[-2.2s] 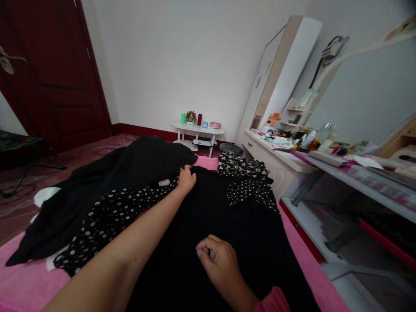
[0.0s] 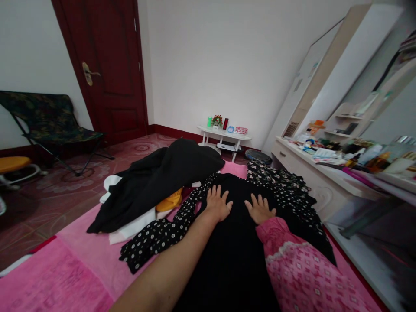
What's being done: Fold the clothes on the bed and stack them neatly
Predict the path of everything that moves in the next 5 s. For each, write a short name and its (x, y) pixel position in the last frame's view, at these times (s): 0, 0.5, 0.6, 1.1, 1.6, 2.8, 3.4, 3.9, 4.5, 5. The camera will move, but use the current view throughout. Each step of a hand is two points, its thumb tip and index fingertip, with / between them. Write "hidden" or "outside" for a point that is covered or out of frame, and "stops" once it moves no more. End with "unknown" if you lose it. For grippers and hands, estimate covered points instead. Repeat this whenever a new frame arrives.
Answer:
black top with polka-dot sleeves: (234, 236) (234, 236) (234, 236) (234, 236) (226, 263) (236, 259) (235, 253) (250, 251) (251, 238) (250, 238)
left hand: (232, 201)/(227, 191) (222, 214)/(218, 200) (223, 216)/(218, 200) (223, 233)/(218, 213) (171, 248)/(176, 213) (194, 263)/(201, 229) outside outside (247, 234)/(239, 211) (247, 234)/(238, 213)
right hand: (245, 200)/(251, 194) (258, 217)/(266, 210) (247, 224)/(253, 212) (235, 232)/(236, 217) (236, 235)/(233, 223) (230, 244)/(221, 241) (240, 210)/(244, 201) (258, 187)/(262, 188) (254, 202)/(257, 202) unknown

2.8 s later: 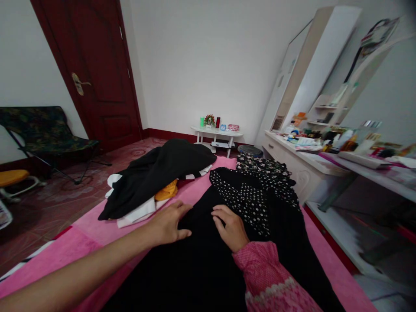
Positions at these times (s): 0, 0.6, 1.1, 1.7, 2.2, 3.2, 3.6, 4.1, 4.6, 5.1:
black top with polka-dot sleeves: (224, 230) (226, 229) (238, 226) (242, 220) (243, 222) (243, 224) (241, 238) (241, 238) (241, 238) (242, 231)
left hand: (188, 232)/(194, 208) (151, 269)/(151, 267) (206, 297)/(210, 287) (232, 210)/(227, 194) (232, 210)/(227, 196) (232, 211)/(227, 196) (216, 194)/(217, 187) (230, 230)/(225, 211) (243, 233)/(245, 237) (231, 216)/(231, 204)
right hand: (217, 217)/(210, 216) (229, 195)/(232, 187) (242, 173)/(247, 174) (241, 187)/(244, 188) unknown

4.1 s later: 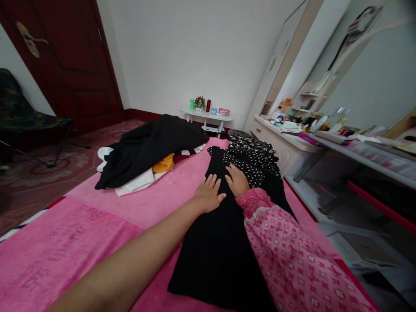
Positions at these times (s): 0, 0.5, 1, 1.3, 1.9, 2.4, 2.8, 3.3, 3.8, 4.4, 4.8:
black top with polka-dot sleeves: (231, 208) (231, 208) (232, 200) (231, 198) (230, 200) (234, 200) (233, 200) (236, 202) stops
left hand: (226, 193)/(221, 180) (238, 191)/(239, 196) (226, 183)/(226, 174) (224, 174)/(224, 170) (229, 181)/(230, 172) (221, 166)/(223, 166) (221, 153)/(226, 162) (245, 186)/(241, 181) (231, 175)/(234, 172) (229, 177)/(230, 172) (229, 176)/(233, 175)
right hand: (228, 175)/(227, 167) (233, 174)/(233, 168) (254, 174)/(259, 172) (255, 162)/(256, 159) (238, 175)/(239, 169) (302, 144)/(306, 137) (249, 167)/(243, 160) (247, 173)/(249, 174) (255, 169)/(256, 168) (266, 178)/(266, 172) (259, 164)/(261, 158)

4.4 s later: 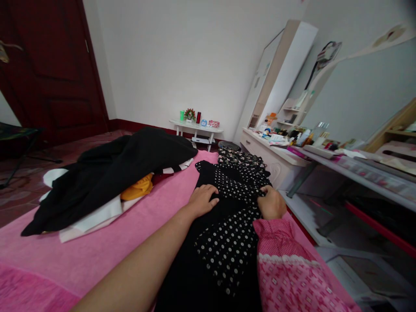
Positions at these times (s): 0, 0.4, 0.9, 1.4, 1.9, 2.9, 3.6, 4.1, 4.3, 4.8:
black top with polka-dot sleeves: (229, 225) (229, 225) (222, 230) (217, 233) (222, 225) (227, 217) (225, 220) (223, 236) (223, 246) (226, 269)
left hand: (218, 200)/(218, 194) (217, 200)/(222, 198) (209, 184)/(207, 178) (206, 189)/(209, 183) (206, 190)/(210, 184) unknown
right hand: (259, 199)/(258, 192) (250, 185)/(252, 178) (224, 241)/(220, 232) (229, 262)/(231, 267) (221, 197)/(226, 186) (232, 193)/(228, 191) (232, 197)/(234, 194) (230, 194)/(232, 192) (226, 200)/(231, 192) (231, 211)/(234, 208)

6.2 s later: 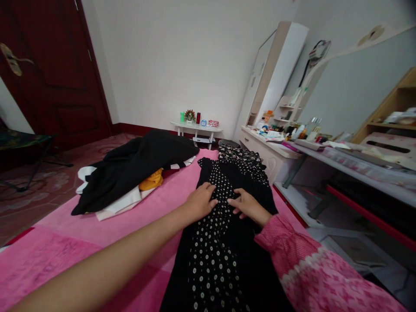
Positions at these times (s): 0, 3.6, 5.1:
black top with polka-dot sleeves: (226, 219) hidden (224, 202)
left hand: (216, 200)/(217, 188) (219, 183)/(221, 179) (237, 198)/(235, 189)

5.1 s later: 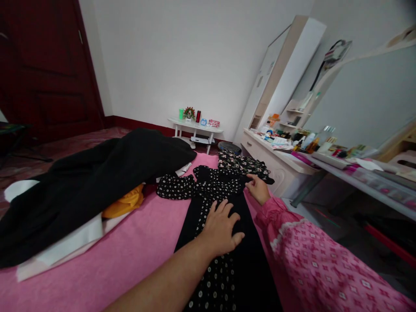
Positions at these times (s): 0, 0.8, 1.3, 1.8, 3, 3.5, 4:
black top with polka-dot sleeves: (224, 234) (223, 229) (212, 237) (212, 237) (215, 248) (213, 248) (212, 242)
left hand: (244, 236)/(240, 219) (242, 231)/(237, 217) (201, 196)/(197, 181) (170, 169)/(174, 167) (35, 190)/(44, 194) (87, 220)/(101, 209) (143, 195)/(144, 197)
right hand: (246, 184)/(246, 176) (231, 185)/(230, 175) (223, 195)/(225, 188) (223, 195)/(226, 188) (224, 195)/(226, 189) stops

